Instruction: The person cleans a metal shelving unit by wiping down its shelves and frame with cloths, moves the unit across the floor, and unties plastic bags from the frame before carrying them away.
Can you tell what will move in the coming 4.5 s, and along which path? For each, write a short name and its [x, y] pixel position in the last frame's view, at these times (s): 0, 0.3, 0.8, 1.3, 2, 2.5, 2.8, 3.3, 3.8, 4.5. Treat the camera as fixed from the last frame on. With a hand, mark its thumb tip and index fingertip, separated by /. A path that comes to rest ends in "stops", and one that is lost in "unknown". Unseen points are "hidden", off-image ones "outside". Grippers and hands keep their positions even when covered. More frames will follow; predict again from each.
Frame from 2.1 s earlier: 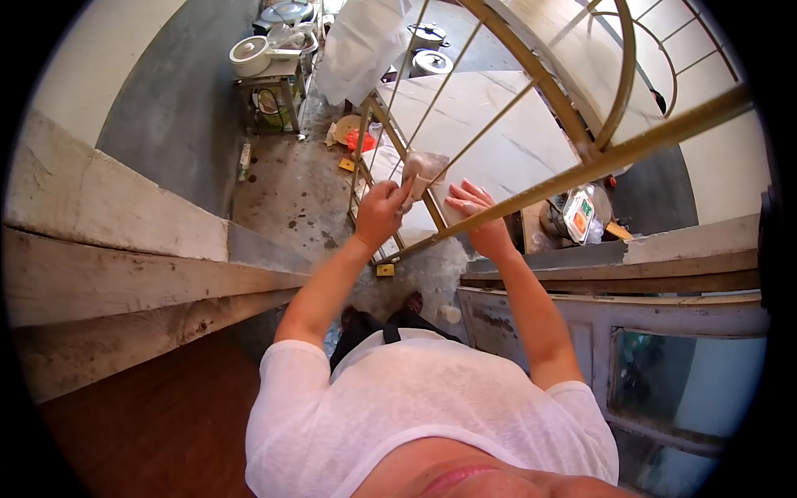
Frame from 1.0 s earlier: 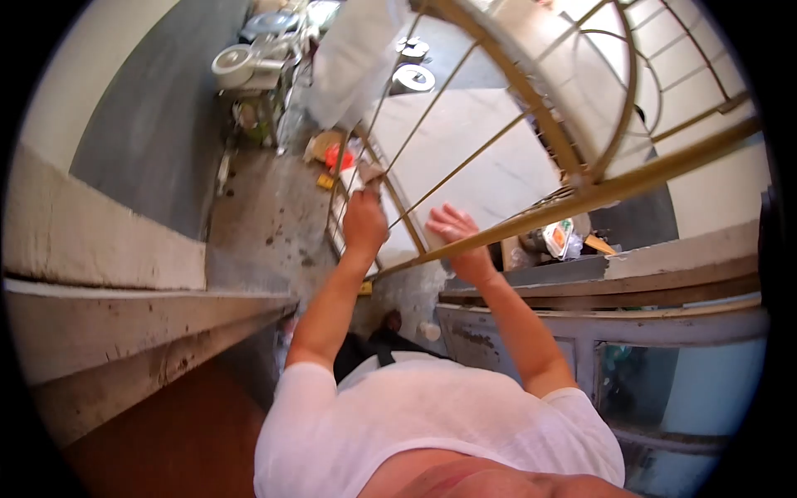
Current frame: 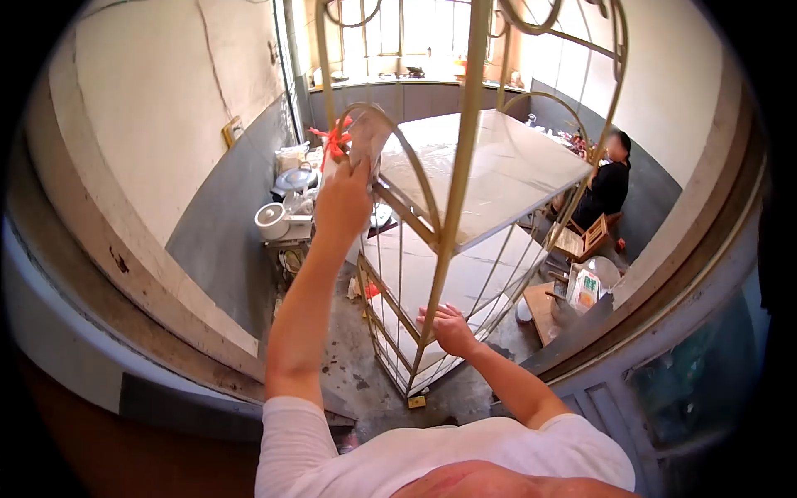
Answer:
gold metal shelving unit with marble shelves: [455, 255] [455, 255] [455, 255] [467, 264] [445, 269] [445, 259] [450, 264] [440, 270] [448, 268] [448, 280]
crumpled beige cloth: [366, 139] [363, 208] [372, 287] [393, 279] hidden hidden hidden hidden hidden hidden
left hand: [361, 189]/[366, 163] [368, 236]/[365, 216] [381, 296]/[371, 282] [385, 257]/[386, 260] [332, 285]/[330, 284] [316, 259]/[318, 260] [318, 256]/[322, 257] [335, 245]/[342, 247] [340, 234]/[341, 236] [335, 242]/[341, 248]
right hand: [437, 327]/[421, 320] [436, 327]/[421, 321] [535, 305]/[536, 298] [550, 221]/[550, 221] [549, 229]/[551, 241] [550, 232]/[546, 237] [549, 234]/[545, 239] [547, 233]/[544, 241] [550, 227]/[549, 242] [544, 247]/[548, 248]

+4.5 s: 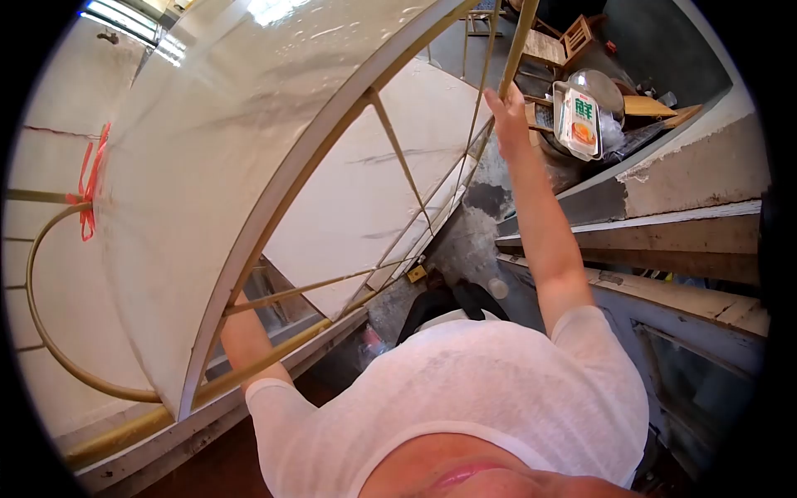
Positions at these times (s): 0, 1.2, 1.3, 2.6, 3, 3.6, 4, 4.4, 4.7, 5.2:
gold metal shelving unit with marble shelves: [355, 187] [347, 180] [348, 176] [336, 91] [327, 61] outside outside outside outside outside
crumpled beige cloth: hidden hidden hidden [179, 216] [161, 179] [184, 86] [215, 29] outside outside outside
left hand: [203, 231]/[215, 227] [218, 244]/[227, 235] [218, 240]/[227, 230] [190, 198]/[178, 207] [167, 164]/[156, 174] [190, 71]/[178, 81] [224, 19]/[214, 25] outside outside outside
right hand: [488, 94]/[500, 87] [475, 106]/[467, 101] [478, 108]/[468, 101] [480, 19]/[466, 12] outside outside outside outside outside outside

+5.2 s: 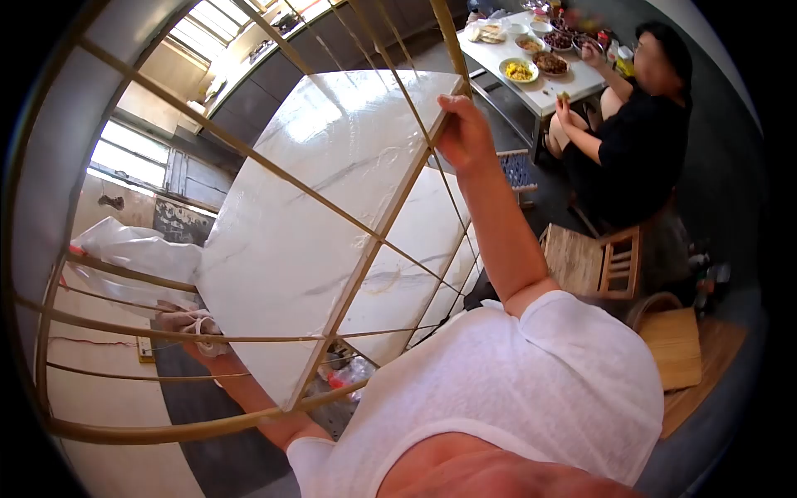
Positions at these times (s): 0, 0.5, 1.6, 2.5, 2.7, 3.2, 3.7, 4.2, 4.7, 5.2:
gold metal shelving unit with marble shelves: [318, 222] [278, 56] outside [284, 14] [283, 19] [284, 20] [282, 12] stops
crumpled beige cloth: [191, 327] [184, 235] [265, 57] [264, 95] [268, 92] [279, 85] [292, 77] [331, 26] [296, 38] [299, 35]
small whitish cloth: hidden hidden hidden hidden hidden hidden hidden [318, 22] [263, 7] [259, 15]
left hand: [192, 321]/[187, 322] [182, 215]/[178, 217] [261, 54]/[260, 55] [251, 93]/[255, 93] [256, 96]/[259, 96] [260, 98]/[261, 97] [285, 77]/[283, 78] [317, 28]/[316, 29] [279, 35]/[279, 39] [286, 33]/[285, 37]
right hand: [447, 105]/[438, 98] [382, 35]/[380, 34] outside [325, 12]/[320, 13] [322, 20]/[317, 21] [318, 24]/[316, 24] [332, 17]/[330, 21] [321, 21]/[313, 23] [265, 6]/[260, 9] [263, 14]/[257, 19]

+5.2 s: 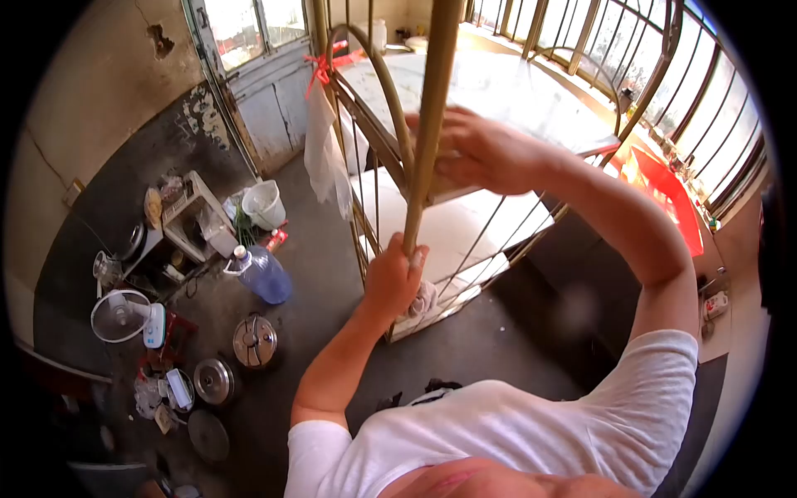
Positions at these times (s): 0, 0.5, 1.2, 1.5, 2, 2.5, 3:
small whitish cloth: [430, 147] [432, 175] [426, 169] [465, 143] [449, 120] [435, 102] [451, 116]
left hand: [423, 250]/[412, 250] [411, 252]/[402, 255] [406, 251]/[402, 253] [406, 252]/[402, 256] [412, 254]/[402, 258] stops
right hand: [438, 163]/[407, 150] [468, 193]/[435, 177] [451, 186]/[422, 171] [496, 163]/[467, 146] [388, 134]/[368, 131] [448, 119]/[426, 106] [469, 128]/[445, 114]

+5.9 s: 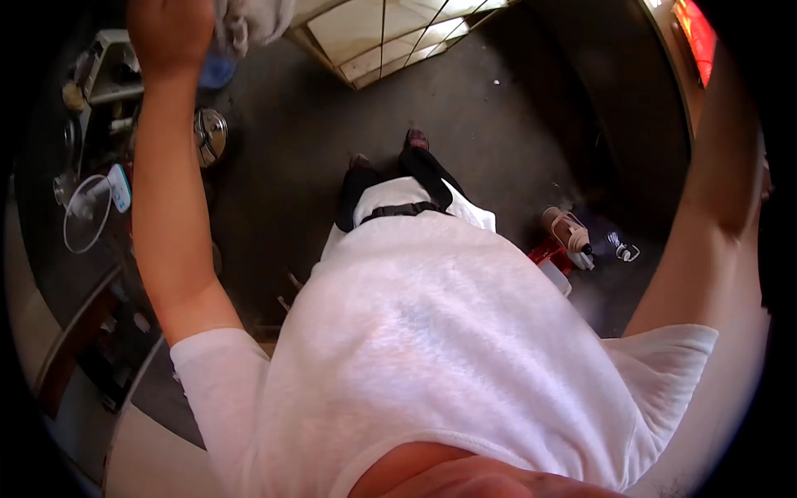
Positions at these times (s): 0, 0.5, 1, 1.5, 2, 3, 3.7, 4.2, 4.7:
crumpled beige cloth: hidden [252, 28] [256, 22] [254, 23] [252, 32] [211, 78] hidden hidden hidden
small whitish cloth: hidden hidden hidden outside outside [314, 28] [332, 22] hidden hidden

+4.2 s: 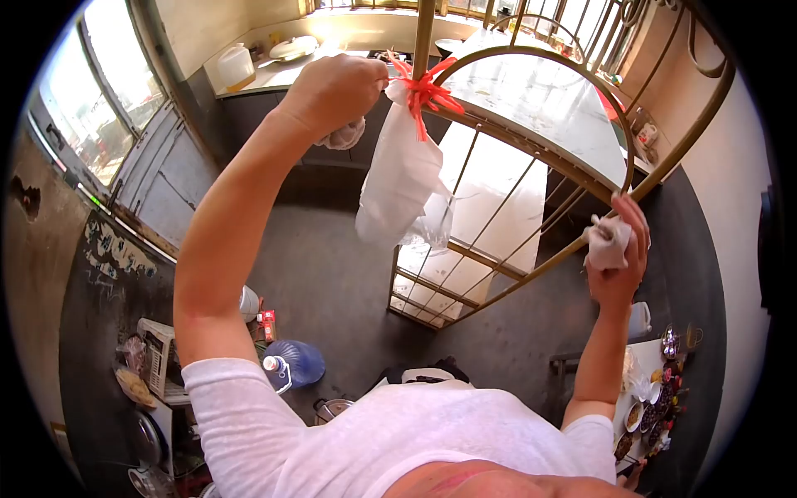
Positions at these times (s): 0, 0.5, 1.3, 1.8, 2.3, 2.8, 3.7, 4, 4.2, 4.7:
crumpled beige cloth: [342, 132] [269, 217] [328, 148] [363, 147] [361, 142] [348, 138] [489, 92] [548, 81] stops
small whitish cloth: [606, 242] [592, 201] [592, 200] [595, 199] [599, 199] [562, 176] [571, 120] [572, 105] [573, 95] [561, 112]
white plastic bags with red ties: [401, 174] [401, 158] [395, 154] [395, 165] [392, 161] [388, 164] [384, 141] [384, 141] [384, 141] [386, 161]
left hand: [378, 85]/[373, 83] [282, 160]/[284, 160] [380, 88]/[391, 75] [398, 95]/[399, 88] [397, 92]/[404, 89] [382, 91]/[389, 86] [561, 101]/[561, 88] [597, 149]/[587, 122] [529, 138]/[542, 120] [414, 92]/[415, 85]
right hand: [600, 235]/[611, 219] [586, 196]/[594, 181] [591, 197]/[596, 172] [595, 199]/[600, 167] [595, 198]/[600, 166] [558, 171]/[561, 150] [573, 110]/[576, 99] [573, 117]/[596, 91] [568, 107]/[605, 89] [571, 128]/[573, 102]

